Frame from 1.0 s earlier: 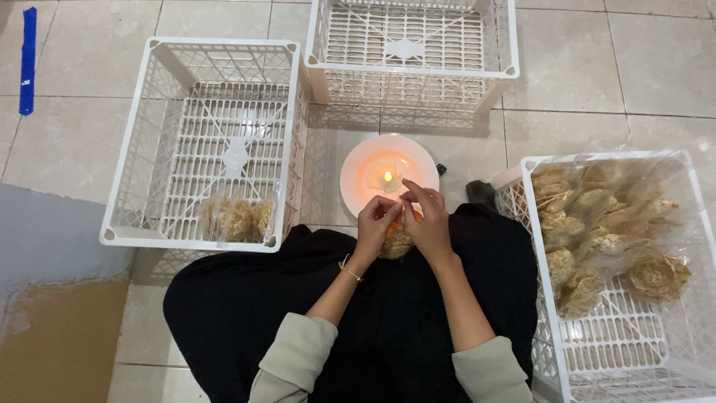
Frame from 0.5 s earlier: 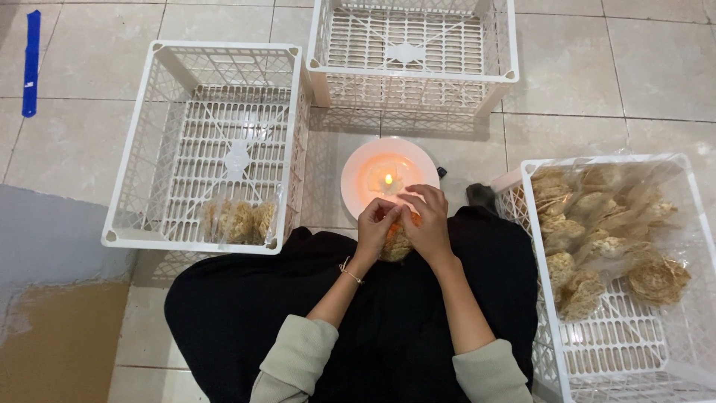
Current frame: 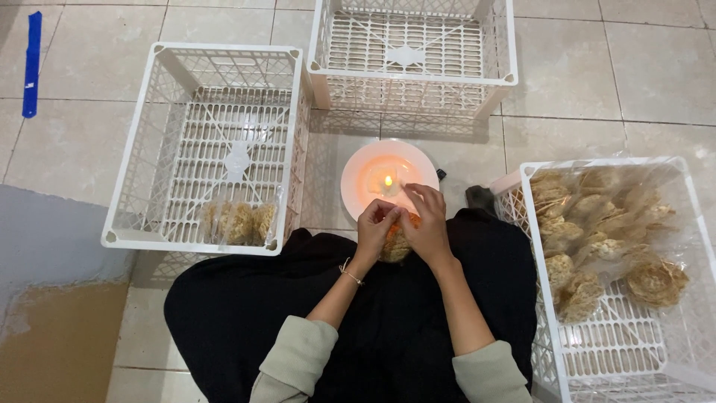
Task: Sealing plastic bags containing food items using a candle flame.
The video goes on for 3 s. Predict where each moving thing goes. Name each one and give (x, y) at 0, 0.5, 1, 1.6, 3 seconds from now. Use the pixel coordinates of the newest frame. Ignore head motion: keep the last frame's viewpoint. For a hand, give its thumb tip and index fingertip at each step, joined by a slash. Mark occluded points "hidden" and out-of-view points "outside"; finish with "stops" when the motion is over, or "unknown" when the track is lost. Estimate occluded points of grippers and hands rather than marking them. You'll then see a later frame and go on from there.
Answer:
clear plastic bag of crackers: (395, 241) (394, 240) (394, 241) (395, 237) (364, 235)
left hand: (401, 207)/(398, 207) (400, 203)/(397, 207) (402, 205)/(398, 206) (396, 202)/(393, 205) (359, 203)/(358, 199)
right hand: (403, 207)/(400, 190) (408, 209)/(400, 184) (408, 213)/(393, 200) (413, 208)/(400, 202) (371, 220)/(369, 214)

